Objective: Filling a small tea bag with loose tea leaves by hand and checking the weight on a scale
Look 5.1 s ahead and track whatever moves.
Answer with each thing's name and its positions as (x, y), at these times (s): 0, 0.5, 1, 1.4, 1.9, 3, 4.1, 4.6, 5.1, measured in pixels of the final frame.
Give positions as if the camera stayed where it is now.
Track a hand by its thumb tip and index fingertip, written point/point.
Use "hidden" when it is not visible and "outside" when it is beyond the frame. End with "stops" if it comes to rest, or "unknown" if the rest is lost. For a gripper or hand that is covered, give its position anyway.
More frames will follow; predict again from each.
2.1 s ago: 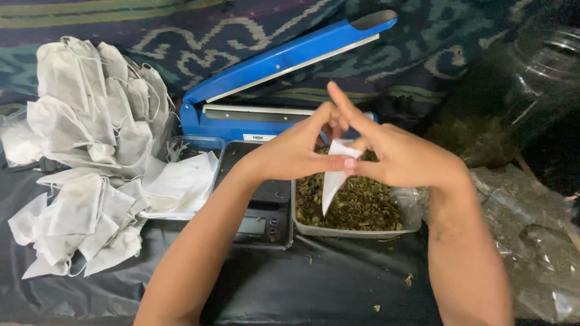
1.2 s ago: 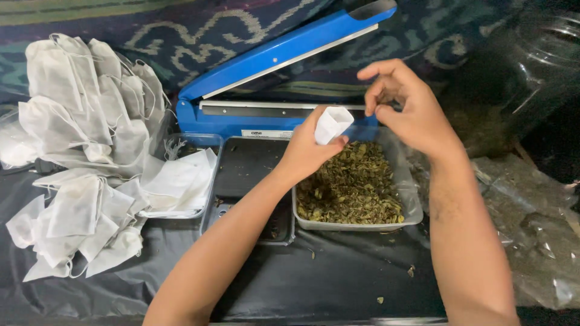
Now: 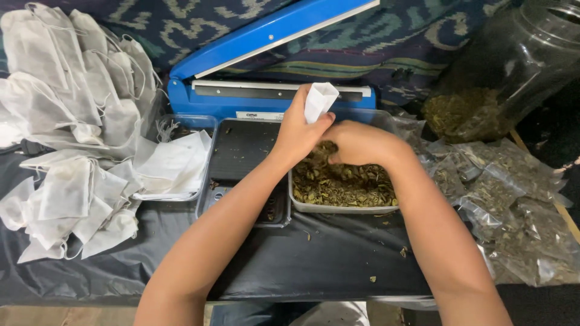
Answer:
white drawstring tea bag: (319, 102) (315, 101) (314, 100) (315, 101) (314, 102) (326, 109) (336, 121) stops
left hand: (332, 115)/(325, 93) (327, 111)/(318, 90) (325, 111)/(318, 90) (339, 109)/(315, 92) (326, 112)/(311, 95) (337, 125)/(324, 103) (340, 137)/(337, 115) (346, 141)/(340, 122) (344, 135)/(339, 119)
right hand: (330, 162)/(319, 147) (331, 208)/(315, 197) (331, 127)/(335, 127) (330, 180)/(334, 161) (341, 154)/(341, 147) (359, 149)/(351, 139) (362, 115)/(361, 98) (356, 122)/(340, 108) (363, 111)/(363, 110)

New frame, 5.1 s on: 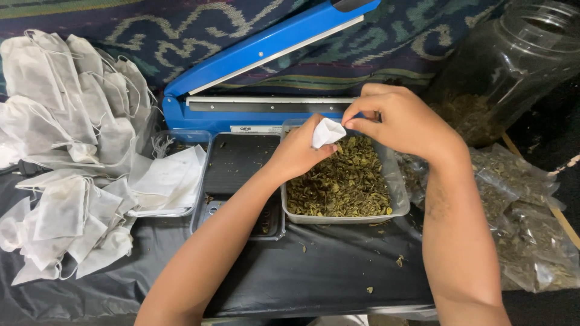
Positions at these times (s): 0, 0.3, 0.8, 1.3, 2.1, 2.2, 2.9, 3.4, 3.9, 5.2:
white drawstring tea bag: (327, 133) (325, 131) (323, 131) (324, 132) (332, 143) (331, 142) (324, 129) (314, 123) stops
left hand: (334, 147)/(330, 131) (333, 145)/(324, 126) (328, 145)/(321, 126) (325, 146)/(321, 127) (339, 160)/(334, 141) (340, 161)/(332, 140) (334, 147)/(328, 123) (321, 141)/(319, 111) (324, 148)/(326, 121) (335, 146)/(333, 113)
right hand: (351, 124)/(351, 123) (353, 176)/(351, 178) (345, 195)/(349, 174) (347, 195)/(345, 184) (346, 139)/(345, 132) (344, 142)/(345, 134) (358, 127)/(351, 124) (334, 210)/(335, 193) (338, 166)/(337, 159) (342, 171)/(342, 158)

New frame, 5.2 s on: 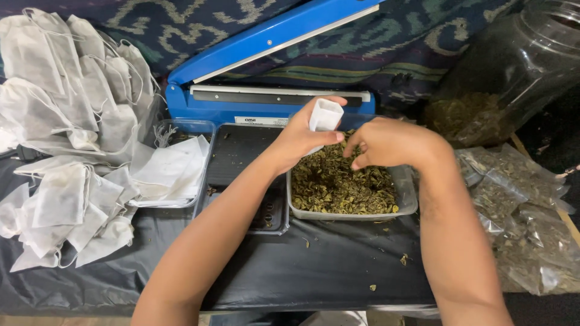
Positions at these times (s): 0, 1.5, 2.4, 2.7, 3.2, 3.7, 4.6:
white drawstring tea bag: (324, 120) (335, 132) (330, 131) (327, 131) (328, 127) (342, 128) (317, 106)
left hand: (344, 141)/(344, 106) (344, 155)/(351, 124) (335, 150)/(350, 106) (343, 150)/(348, 100) (348, 149)/(348, 102) (350, 170)/(360, 125) (338, 122)/(325, 98)
right hand: (350, 166)/(351, 153) (362, 142)/(363, 139) (357, 122)/(358, 116) (342, 128)/(345, 128) (337, 118)/(334, 116) (343, 117)/(347, 110) (327, 186)/(337, 170)

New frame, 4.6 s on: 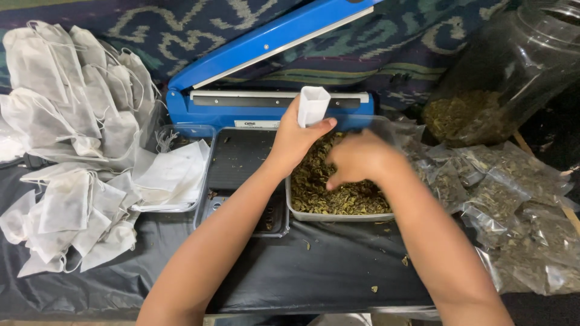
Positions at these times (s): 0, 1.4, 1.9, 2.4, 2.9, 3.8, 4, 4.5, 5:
white drawstring tea bag: (313, 107) (338, 129) (324, 124) (328, 132) (337, 131) (314, 106) (315, 105) (330, 119) (340, 134)
left hand: (334, 122)/(321, 98) (348, 150)/(346, 124) (346, 142)/(348, 120) (350, 160)/(361, 144) (352, 156)/(361, 140) (333, 117)/(334, 112) (333, 116)/(335, 112) (350, 142)/(338, 114) (352, 155)/(355, 131)
right hand: (325, 187)/(335, 170) (366, 112)/(358, 101) (349, 116)/(333, 93) (337, 135)/(328, 136) (344, 132)/(337, 127) (337, 208)/(336, 184) (337, 205)/(339, 192) (352, 150)/(346, 144) (356, 134)/(348, 122)

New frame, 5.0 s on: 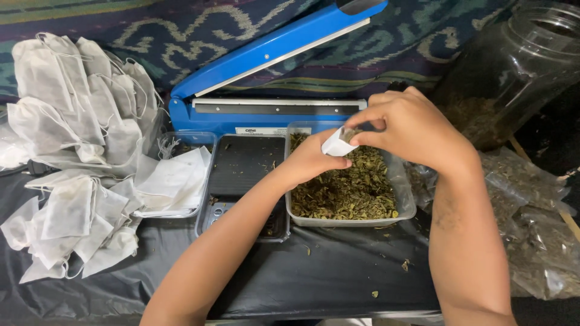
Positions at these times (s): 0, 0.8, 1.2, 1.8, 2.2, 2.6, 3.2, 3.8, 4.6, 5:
white drawstring tea bag: (339, 143) (335, 150) (331, 143) (253, 171) (252, 174) (253, 172) (294, 136) (326, 161) (351, 174) (344, 171)
left hand: (351, 163)/(354, 140) (343, 136)/(360, 141) (338, 145)/(335, 142) (260, 182)/(247, 165) (252, 161)/(264, 168) (259, 160)/(271, 168) (291, 122)/(284, 126) (328, 132)/(318, 129) (344, 102)/(324, 99) (344, 108)/(329, 111)
right hand: (355, 142)/(347, 131) (346, 131)/(345, 135) (350, 125)/(346, 121) (347, 144)/(341, 136) (347, 147)/(339, 135) (347, 146)/(339, 132) (343, 129)/(342, 126) (327, 137)/(325, 130) (337, 156)/(340, 168) (346, 157)/(339, 151)

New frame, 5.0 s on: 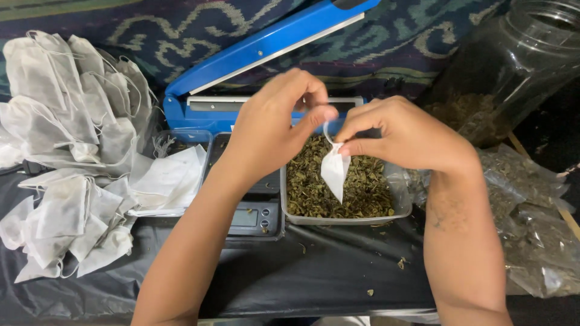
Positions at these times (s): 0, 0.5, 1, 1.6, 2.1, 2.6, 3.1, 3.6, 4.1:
white drawstring tea bag: (335, 171) (321, 155) (25, 71) (33, 73) stops
left hand: (335, 107)/(320, 110) (318, 139)/(311, 142) (42, 81)/(19, 90) (73, 93)/(62, 98) (149, 113)/(133, 103) (187, 167)/(181, 156) (182, 158)/(182, 139) (188, 174)/(176, 162) (169, 136)/(176, 142)
right hand: (339, 156)/(332, 151) (332, 133)/(326, 127) (331, 129)/(321, 115) (329, 129)/(323, 115) (329, 135)/(318, 116) (321, 146)/(306, 126) (321, 145)/(308, 126) stops

